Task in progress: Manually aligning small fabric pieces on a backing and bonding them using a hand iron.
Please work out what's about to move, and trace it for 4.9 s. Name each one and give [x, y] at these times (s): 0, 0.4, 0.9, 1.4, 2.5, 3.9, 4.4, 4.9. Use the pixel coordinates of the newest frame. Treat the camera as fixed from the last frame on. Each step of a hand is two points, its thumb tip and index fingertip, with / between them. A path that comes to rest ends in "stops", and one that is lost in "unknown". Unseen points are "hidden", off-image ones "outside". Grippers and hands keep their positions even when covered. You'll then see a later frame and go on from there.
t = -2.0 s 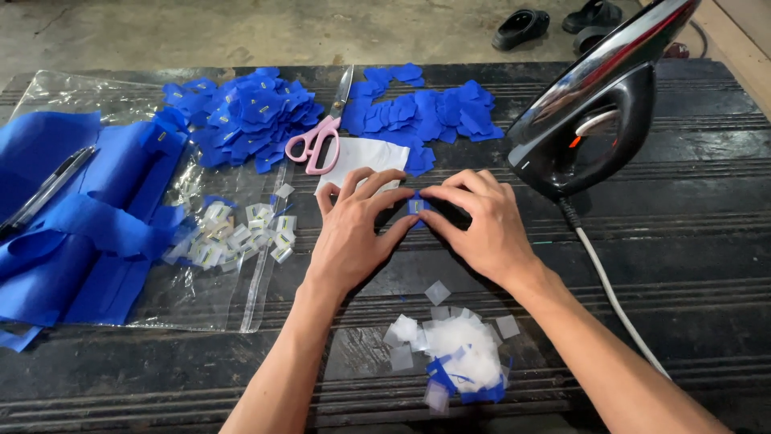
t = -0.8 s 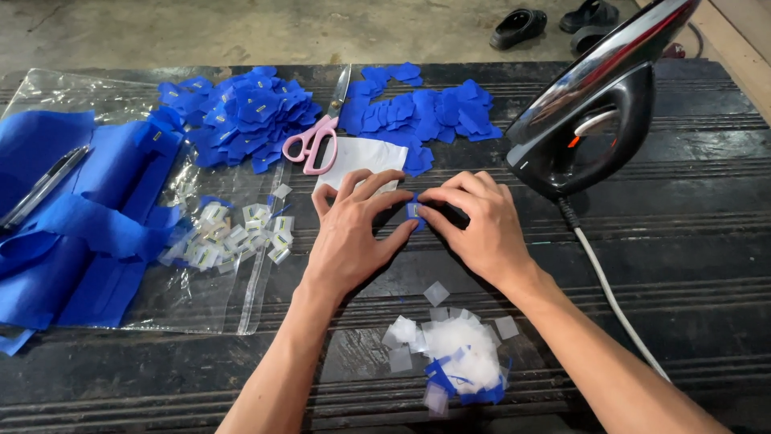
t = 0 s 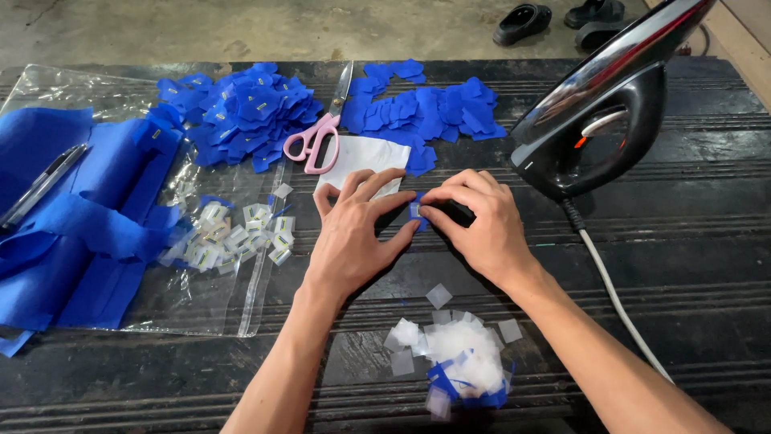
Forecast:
translucent film square: [416, 210] [416, 211] [416, 211] [417, 210] [416, 210] [434, 276] [438, 302] [438, 302]
right hand: [425, 206]/[424, 201] [425, 207]/[425, 203] [424, 206]/[423, 202] [428, 210]/[428, 204] [425, 209]/[427, 208] [442, 270]/[445, 264] [437, 287]/[441, 284] [438, 192]/[432, 159]

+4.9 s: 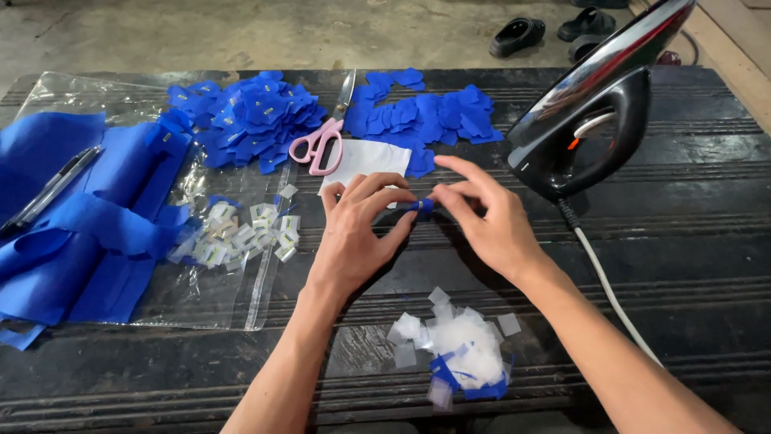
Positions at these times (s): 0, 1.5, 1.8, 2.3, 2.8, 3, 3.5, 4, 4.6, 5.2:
blue fabric piece with small label: [420, 205] [416, 191] [416, 193] [415, 194] [419, 192] [419, 191] [416, 190] [415, 190] hidden hidden
left hand: [415, 216]/[415, 205] [415, 201]/[413, 167] [416, 201]/[414, 171] [414, 198]/[406, 165] [417, 198]/[405, 163] [416, 195]/[404, 161] [415, 192]/[403, 160] [412, 190]/[403, 169] [239, 111]/[216, 105] [408, 193]/[414, 170]
right hand: [438, 188]/[432, 158] [424, 199]/[423, 178] [422, 200]/[425, 187] [429, 184]/[422, 185] [425, 196]/[428, 189] [421, 198]/[426, 191] [428, 189]/[428, 190] [429, 188]/[426, 191] [428, 184]/[424, 192] [426, 190]/[420, 175]

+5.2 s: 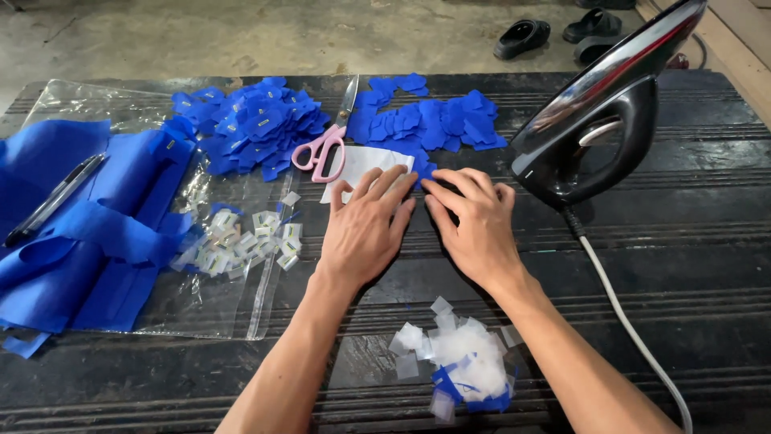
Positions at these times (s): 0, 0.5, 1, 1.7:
plain blue fabric piece: [423, 172] [426, 176] [428, 200] [419, 217]
left hand: [410, 203]/[416, 178] [410, 182]/[413, 169] [388, 202]/[387, 192] [387, 207]/[394, 200]
right hand: [429, 199]/[423, 184] [437, 200]/[430, 196] [436, 208]/[435, 205] [424, 226]/[421, 215]

